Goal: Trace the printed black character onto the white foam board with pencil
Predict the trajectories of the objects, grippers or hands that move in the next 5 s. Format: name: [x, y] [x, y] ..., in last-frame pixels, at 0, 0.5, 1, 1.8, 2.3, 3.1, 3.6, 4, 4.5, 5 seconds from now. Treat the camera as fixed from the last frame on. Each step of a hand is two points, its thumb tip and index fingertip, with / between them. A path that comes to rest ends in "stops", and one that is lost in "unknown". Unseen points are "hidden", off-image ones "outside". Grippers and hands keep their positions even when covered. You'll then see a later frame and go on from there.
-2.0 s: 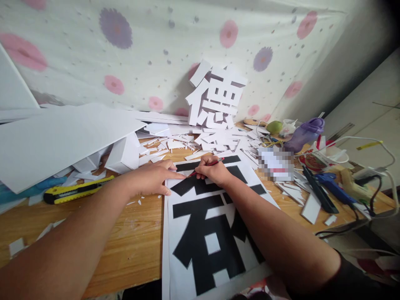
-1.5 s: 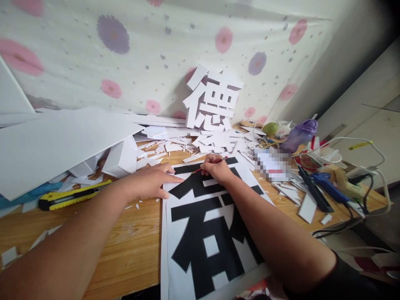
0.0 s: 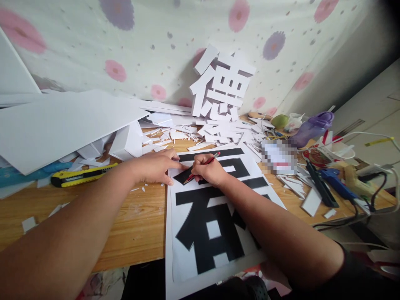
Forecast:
red pencil: [202, 167] [204, 167] [209, 172] [218, 166] [219, 166] [231, 167] [234, 168] [243, 166] [257, 165] [249, 159]
left hand: [171, 182]/[186, 171] [177, 185]/[185, 171] [176, 185]/[189, 171] [174, 184]/[191, 173] [176, 183]/[191, 174] [198, 188]/[202, 173] [200, 189]/[205, 173] [197, 188]/[204, 173] stops
right hand: [192, 172]/[201, 172] [193, 169]/[203, 171] [196, 175]/[203, 178] [208, 167]/[214, 170] [210, 166]/[218, 169] [219, 167]/[226, 171] [222, 168]/[228, 172] [230, 167]/[236, 171] [245, 165]/[250, 169] [238, 158]/[245, 162]

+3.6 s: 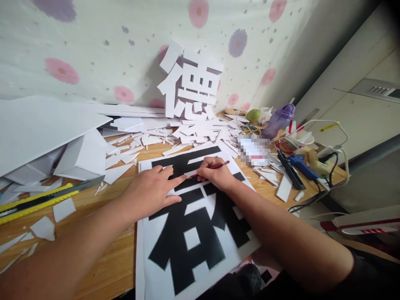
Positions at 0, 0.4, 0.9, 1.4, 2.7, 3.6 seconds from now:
red pencil: [209, 170] [218, 166] [233, 162] [224, 159] [230, 160] [237, 161]
right hand: [197, 172]/[203, 175] [206, 169]/[212, 172] [222, 164]/[226, 167] [213, 158]/[220, 162] [219, 160]/[225, 164] [225, 162]/[231, 165]

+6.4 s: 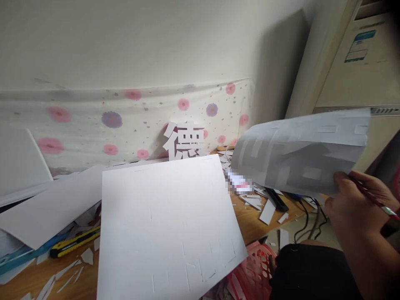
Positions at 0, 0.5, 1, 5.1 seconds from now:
red pencil: hidden [390, 210] [357, 197] [262, 169]
paper with printed black character: hidden [317, 172] [291, 166] [103, 188]
white foam board for tracing: hidden hidden [160, 226] [203, 185]

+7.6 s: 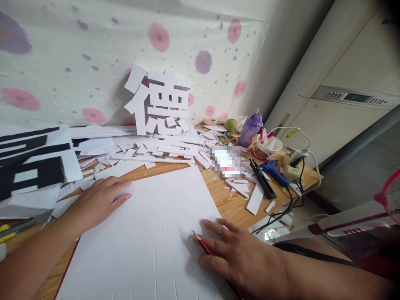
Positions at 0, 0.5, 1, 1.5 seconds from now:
red pencil: [206, 249] [222, 270] [223, 244] [235, 217]
white foam board for tracing: [147, 238] [136, 240] [153, 220] [156, 217]
left hand: [128, 192]/[130, 183] [120, 191]/[120, 187] [126, 195]/[127, 181] [128, 198]/[132, 185]
right hand: [221, 296]/[199, 265] outside/[208, 282] [221, 253]/[213, 244] [215, 212]/[210, 203]

